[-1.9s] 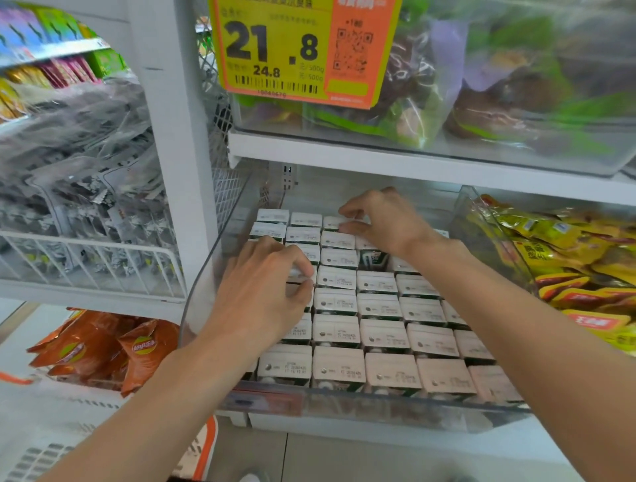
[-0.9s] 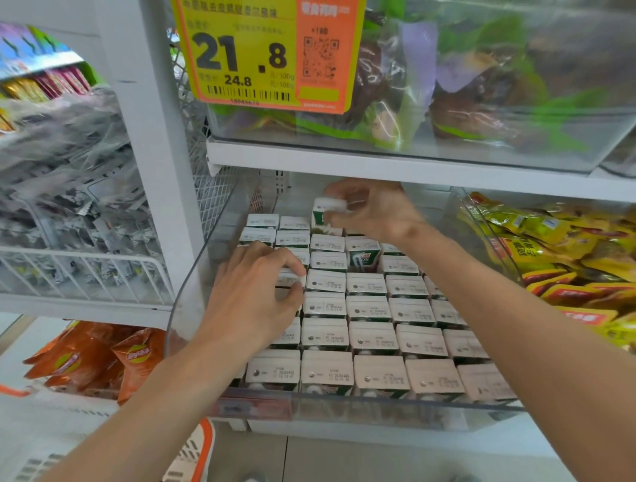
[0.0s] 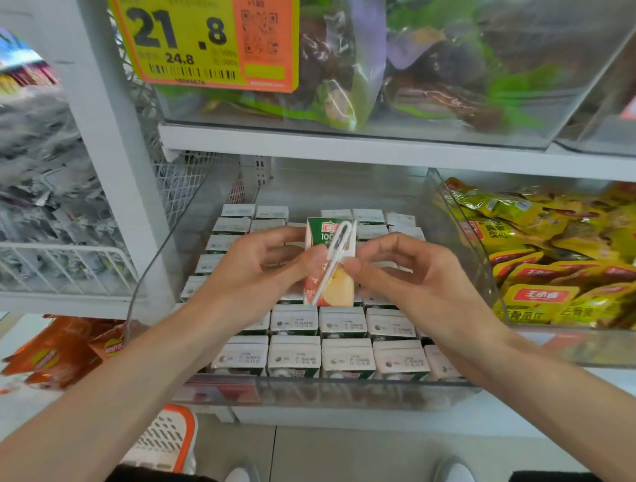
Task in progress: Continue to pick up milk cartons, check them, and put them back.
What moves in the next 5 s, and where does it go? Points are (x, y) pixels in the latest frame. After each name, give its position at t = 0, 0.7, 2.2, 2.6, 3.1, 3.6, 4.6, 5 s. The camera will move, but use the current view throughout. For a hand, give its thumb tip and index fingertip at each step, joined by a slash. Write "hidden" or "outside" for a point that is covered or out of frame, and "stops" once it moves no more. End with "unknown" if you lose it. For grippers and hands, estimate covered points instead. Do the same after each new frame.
small white and green juice carton with orange fruit: (330, 261) (330, 257) (333, 253) (328, 254) (329, 257) (331, 261) (347, 252) (341, 250)
left hand: (323, 252)/(330, 234) (330, 250)/(342, 249) (312, 253)/(325, 239) (309, 257)/(333, 244) (326, 260)/(334, 246) (324, 264)/(321, 248) (330, 285)/(337, 228) (321, 239)/(336, 236)
right hand: (350, 269)/(356, 264) (357, 259)/(350, 260) (358, 261)/(357, 256) (355, 262)/(353, 253) (341, 267)/(337, 242) (339, 274)/(331, 253) (369, 227)/(349, 233) (362, 254)/(359, 209)

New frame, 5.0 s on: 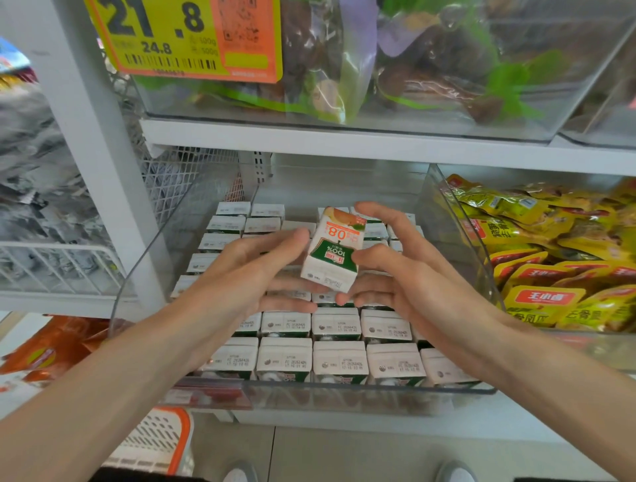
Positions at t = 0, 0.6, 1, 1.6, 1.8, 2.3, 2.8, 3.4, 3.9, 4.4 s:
small white and green juice carton with orange fruit: (334, 249) (324, 247) (329, 239) (329, 250) (315, 257) (322, 230) hidden (309, 200) (314, 209) (314, 209)
small white and green juice carton with orange fruit: (323, 212) (323, 212) (323, 212) (323, 212) (323, 212) (323, 212) (323, 212) (323, 212) (323, 212) (350, 211)
left hand: (312, 237)/(329, 235) (316, 265)/(317, 231) (313, 277)/(309, 233) (322, 260)/(311, 221) (328, 260)/(327, 233) (343, 275)/(312, 215) (313, 242)/(311, 198) (299, 213)/(305, 191) (316, 205)/(320, 192) (331, 221)/(338, 201)
right hand: (355, 253)/(353, 207) (342, 273)/(338, 231) (352, 261)/(336, 224) (337, 259)/(359, 208) (335, 260)/(339, 217) (317, 271)/(334, 230) (335, 268)/(336, 217) (345, 274)/(337, 246) (348, 276)/(343, 254) (352, 273)/(346, 254)

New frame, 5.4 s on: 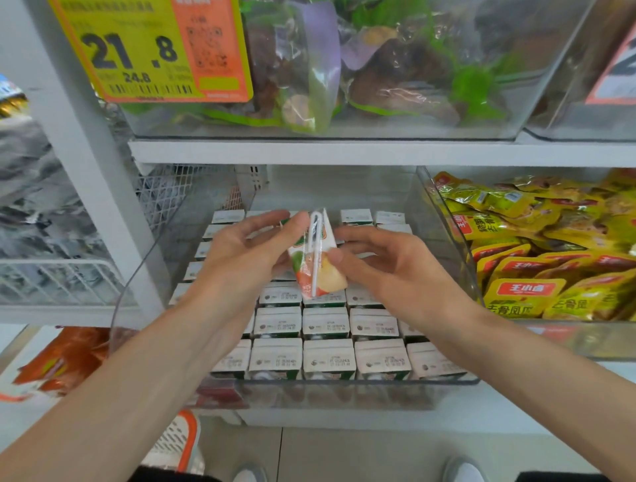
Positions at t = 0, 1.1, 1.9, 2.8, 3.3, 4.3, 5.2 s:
small white and green juice carton with orange fruit: (317, 253) (321, 244) (319, 244) (318, 259) (326, 239) (324, 246) (318, 238)
left hand: (308, 222)/(298, 216) (304, 233)/(325, 235) (302, 242)/(319, 235) (313, 254)/(327, 245) (306, 247)/(320, 220) (298, 248)/(299, 230) (305, 268)/(301, 222)
right hand: (334, 254)/(330, 238) (330, 256)/(344, 237) (337, 253)/(339, 244) (323, 269)/(320, 248) (338, 265)/(346, 230) (345, 233)/(339, 227) (347, 256)/(326, 223)

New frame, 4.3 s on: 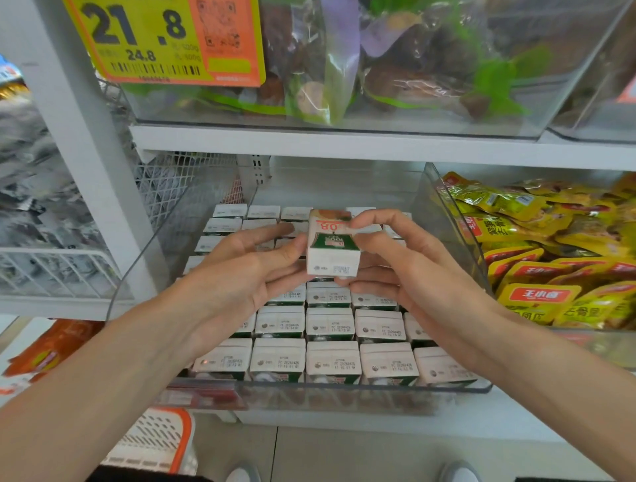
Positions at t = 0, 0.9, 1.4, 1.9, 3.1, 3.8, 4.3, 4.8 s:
small white and green juice carton with orange fruit: (333, 244) (328, 234) (321, 245) (331, 232) (327, 217) (327, 217) (327, 217) hidden
small white and green juice carton with red apple: (362, 212) (362, 212) (362, 212) (362, 212) (362, 212) (362, 216) (365, 199) (335, 243)
left hand: (304, 244)/(305, 227) (311, 266)/(308, 218) (309, 245)/(300, 205) (318, 261)/(301, 209) (296, 255)/(310, 242) (328, 252)/(316, 281) (324, 254)/(331, 250) (336, 259)/(333, 222)
right hand: (354, 231)/(348, 224) (355, 255)/(334, 220) (339, 259)/(350, 205) (322, 234)/(323, 202) (361, 216)/(360, 200) (360, 217)/(362, 200) (361, 200)/(364, 182) (344, 233)/(344, 213)

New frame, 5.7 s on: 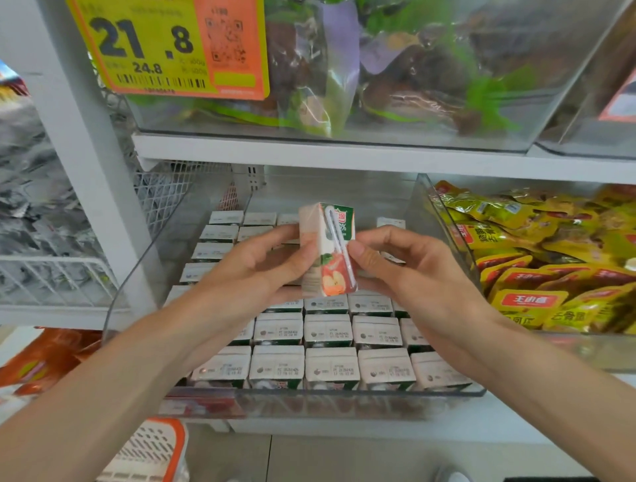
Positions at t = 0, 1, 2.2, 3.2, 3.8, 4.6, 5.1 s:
left hand: (319, 251)/(328, 233) (316, 264)/(322, 241) (311, 265)/(318, 243) (327, 270)/(329, 233) (324, 253)/(326, 219) (312, 242)/(310, 210) (319, 267)/(328, 244)
right hand: (357, 250)/(348, 252) (338, 259)/(341, 246) (327, 265)/(329, 256) (326, 289)/(327, 241) (334, 274)/(334, 211) (343, 233)/(327, 225) (333, 266)/(325, 250)

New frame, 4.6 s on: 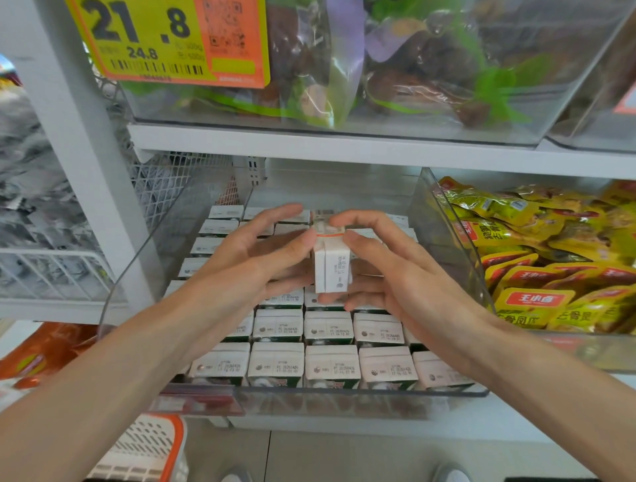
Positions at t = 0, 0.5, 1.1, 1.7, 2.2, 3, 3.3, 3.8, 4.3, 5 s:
small white and green juice carton with red apple: (331, 254) (329, 244) (321, 239) (325, 249) (325, 253) (360, 207) (369, 196) (361, 214) stops
left hand: (313, 237)/(311, 205) (320, 263)/(329, 239) (316, 277)/(316, 206) (314, 248)/(322, 228) (319, 251)/(286, 225) (310, 266)/(317, 231) (324, 261)/(329, 249) (328, 254)/(322, 264) (322, 253)/(324, 251) (321, 253)/(327, 251)
right hand: (345, 228)/(329, 220) (334, 262)/(326, 246) (353, 224)/(330, 221) (328, 256)/(334, 222) (320, 304)/(332, 231) (364, 219)/(360, 182) (377, 205)/(370, 179) (372, 217)/(363, 196) (402, 213)/(387, 205) (397, 208)/(387, 193)

